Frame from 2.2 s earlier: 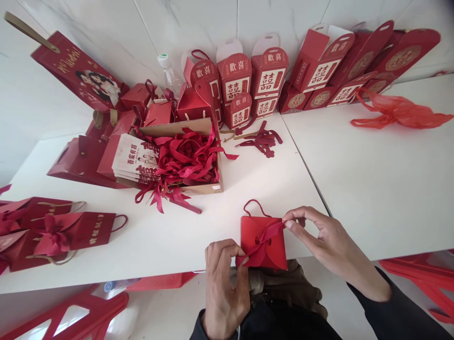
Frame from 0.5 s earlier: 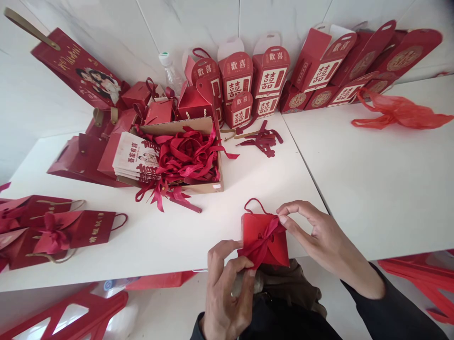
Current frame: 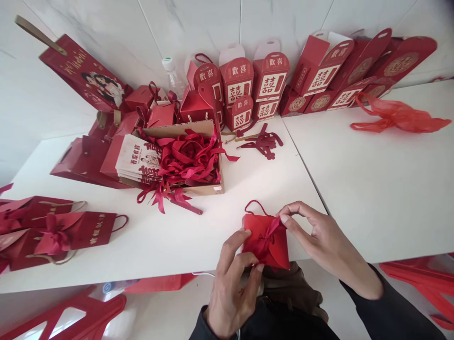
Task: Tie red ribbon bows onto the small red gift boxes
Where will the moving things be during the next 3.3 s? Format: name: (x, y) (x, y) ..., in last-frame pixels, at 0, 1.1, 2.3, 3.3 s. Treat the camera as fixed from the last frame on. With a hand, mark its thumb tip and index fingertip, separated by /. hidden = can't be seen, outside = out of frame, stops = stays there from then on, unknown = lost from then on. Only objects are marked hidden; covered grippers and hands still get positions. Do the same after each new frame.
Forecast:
left hand: (250, 265)/(258, 265) (249, 252)/(254, 252) (252, 272)/(256, 284) (250, 252)/(256, 254)
right hand: (279, 215)/(280, 221) (285, 224)/(281, 221) (285, 212)/(277, 216) (276, 223)/(272, 225)

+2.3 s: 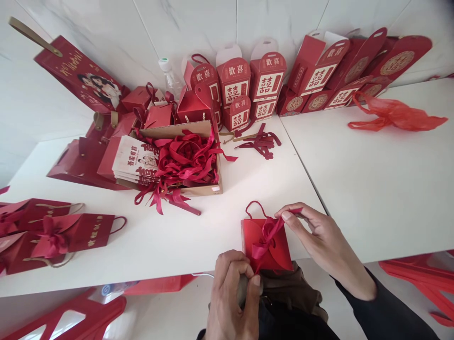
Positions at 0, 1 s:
left hand: (250, 273)/(255, 284) (248, 253)/(255, 255)
right hand: (283, 212)/(276, 215) (274, 222)/(270, 225)

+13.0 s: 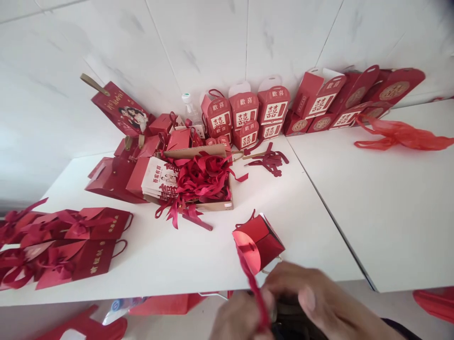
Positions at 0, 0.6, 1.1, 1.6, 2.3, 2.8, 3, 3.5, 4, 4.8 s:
red satin ribbon: (254, 288) (365, 261) (309, 216) (301, 242) (325, 230) (311, 231) (310, 231) (308, 232) (308, 232) (244, 248)
right hand: (296, 279)/(279, 293) (395, 183)/(382, 199) (305, 218)/(299, 226) (281, 236)/(287, 252) (273, 237)/(293, 254) (260, 244)/(255, 247) (260, 240)/(259, 248) (250, 245)/(252, 256) (248, 247)/(245, 253) (282, 249)/(277, 246)

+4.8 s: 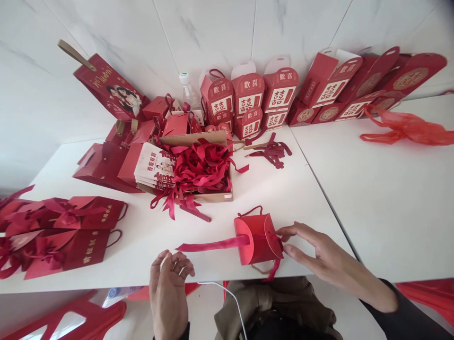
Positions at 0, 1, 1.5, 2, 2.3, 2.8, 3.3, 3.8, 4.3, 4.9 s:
small red gift box: (258, 239) (258, 239) (258, 239) (263, 239) (264, 241) (264, 241) (265, 241) (267, 240) (267, 240) (275, 244)
red satin ribbon: (243, 241) (275, 232) (260, 251) (272, 246) (272, 249) (269, 245) (268, 239) stops
left hand: (173, 249)/(174, 257) (247, 236)/(251, 236) (267, 235)/(273, 247) (272, 242)/(276, 243) (249, 245)/(276, 231) (253, 241)/(267, 240) (251, 244)/(264, 242) (251, 246)/(257, 248) (229, 239)/(235, 246) (245, 246)/(249, 238)
right hand: (283, 242)/(276, 238) (291, 230)/(284, 230) (274, 227)/(254, 215) (282, 238)/(276, 242) (270, 228)/(262, 234) (273, 227)/(275, 236) (278, 239)/(278, 239) (292, 217)/(288, 228) (296, 225)/(293, 234) (292, 222)/(286, 229)

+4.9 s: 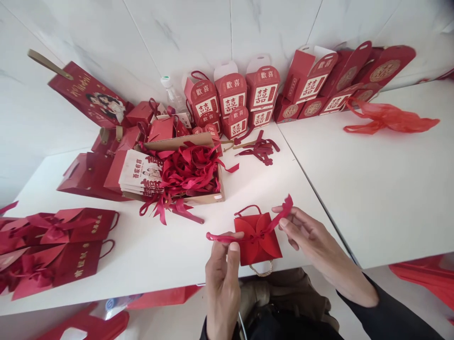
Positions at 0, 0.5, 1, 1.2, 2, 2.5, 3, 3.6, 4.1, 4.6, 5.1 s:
small red gift box: (258, 238) (258, 238) (261, 249) (260, 250) (258, 248) (257, 249) (258, 249) (258, 250) (258, 249) (260, 249) (262, 246)
left hand: (234, 245)/(239, 237) (242, 235)/(244, 236) (257, 247)/(261, 238) (255, 249)/(259, 243) (254, 260)/(247, 231) (254, 257)/(249, 233) (257, 257)/(247, 236) (257, 259)/(244, 236) (257, 257)/(243, 234) (251, 249)/(252, 243) (244, 251)/(249, 250)
right hand: (278, 218)/(275, 225) (274, 216)/(270, 225) (267, 236)/(264, 240) (269, 234)/(265, 236) (269, 246)/(263, 245) (267, 244)/(266, 251) (272, 246)/(274, 256) (268, 247)/(263, 248) (272, 245)/(272, 251) (274, 240)/(270, 240) (281, 236)/(280, 240)

